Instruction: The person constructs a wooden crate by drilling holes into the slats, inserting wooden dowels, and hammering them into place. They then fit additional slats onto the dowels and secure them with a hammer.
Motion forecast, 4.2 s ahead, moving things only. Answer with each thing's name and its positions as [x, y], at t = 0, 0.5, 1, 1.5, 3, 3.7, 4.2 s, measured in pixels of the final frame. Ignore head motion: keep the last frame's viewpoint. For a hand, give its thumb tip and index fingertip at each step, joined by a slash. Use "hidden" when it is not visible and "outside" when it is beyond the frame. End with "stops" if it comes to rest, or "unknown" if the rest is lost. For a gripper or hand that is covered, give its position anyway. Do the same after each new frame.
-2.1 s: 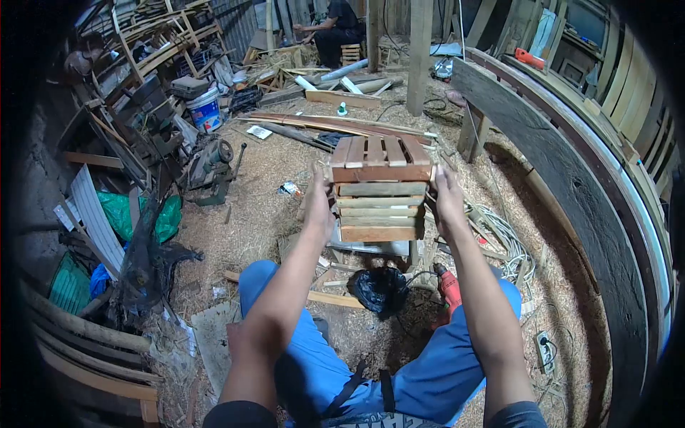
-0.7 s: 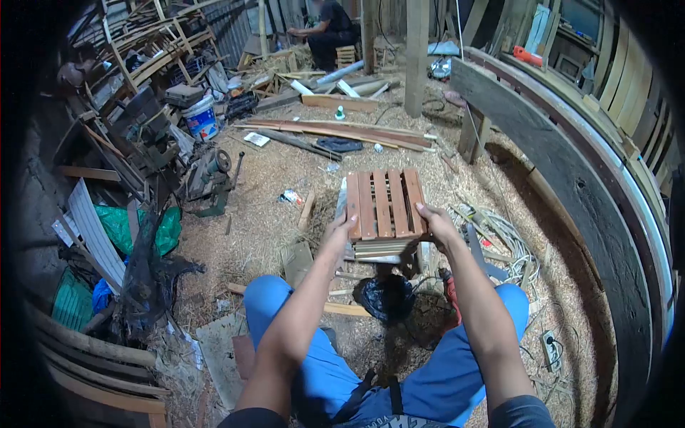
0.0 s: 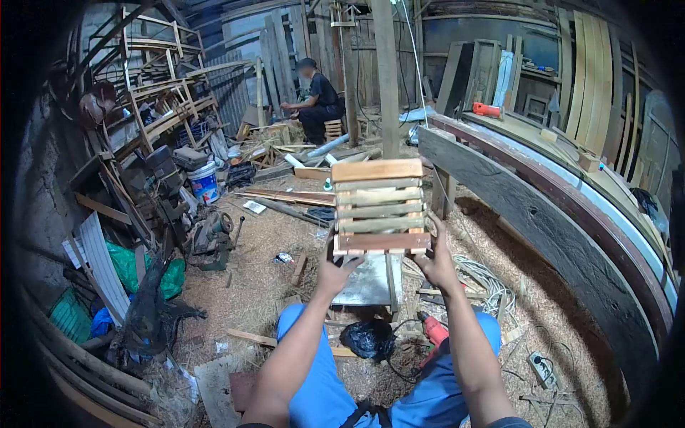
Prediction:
slatted wooden crate: [380, 208] [361, 209] [356, 211] [363, 217] [341, 254] [339, 261] [338, 255]
wooden-handled hammer: [391, 278] [391, 278] [391, 278] [391, 278] [391, 278] [384, 262] [398, 256]
left hand: [361, 254]/[350, 236] [356, 251]/[329, 222] [348, 248]/[318, 221] [354, 257]/[326, 221] [350, 278]/[322, 267] [321, 269]/[301, 258] [361, 291]/[354, 263]
right hand: [413, 253]/[425, 216] [395, 247]/[400, 211] [384, 248]/[394, 218] [386, 254]/[400, 209] [374, 257]/[377, 238] [388, 287]/[393, 278] [407, 280]/[411, 270]

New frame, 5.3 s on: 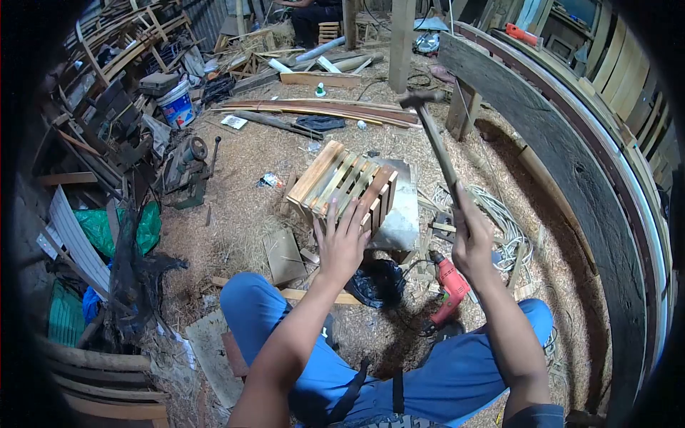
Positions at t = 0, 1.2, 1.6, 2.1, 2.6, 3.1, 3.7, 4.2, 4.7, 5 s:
slatted wooden crate: [342, 189] [345, 195] [350, 188] [349, 187] [350, 189] [347, 195] [349, 193] [357, 182] [358, 188] [356, 189]
wooden-handled hammer: [439, 150] [412, 204] [383, 232] [374, 228] [382, 219] [409, 215] [409, 210] [439, 202] [451, 201] [445, 202]
left hand: [365, 231]/[362, 200] [351, 235]/[318, 188] [366, 235]/[325, 189] [365, 235]/[324, 190] [362, 233]/[322, 190] [309, 199]/[296, 201] [312, 192]/[300, 194] [361, 204]/[344, 187] [366, 238]/[360, 218] [335, 196]/[308, 175]
right hand: [458, 215]/[454, 180] [441, 236]/[431, 210] [434, 265]/[415, 238] [434, 266]/[411, 233] [434, 267]/[416, 231] [441, 248]/[436, 219] [437, 241]/[435, 216] [453, 235]/[452, 209] [459, 236]/[460, 210] [452, 235]/[453, 210]

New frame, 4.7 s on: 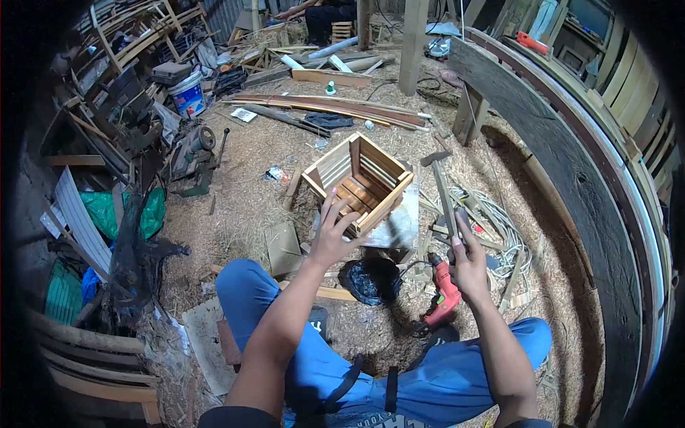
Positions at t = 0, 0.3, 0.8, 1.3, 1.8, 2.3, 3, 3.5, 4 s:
slatted wooden crate: [359, 184] [357, 185] [363, 180] [365, 193] [372, 192] stops
wooden-handled hammer: [445, 199] [440, 199] [445, 199] [449, 214] [395, 240] [381, 210] [361, 210] stops
left hand: [364, 233]/[359, 214] [336, 191]/[311, 169] [343, 204]/[330, 184] [339, 213]/[337, 196] [345, 192]/[333, 174] [341, 186]/[330, 166] [340, 182]/[335, 172] stops
right hand: [454, 236]/[458, 211] [448, 235]/[451, 211] [452, 231]/[454, 212] [451, 258]/[457, 238] [410, 278]/[411, 253] [396, 239]/[389, 212] [383, 245]/[378, 217] [387, 239]/[376, 212] [387, 239]/[382, 231]

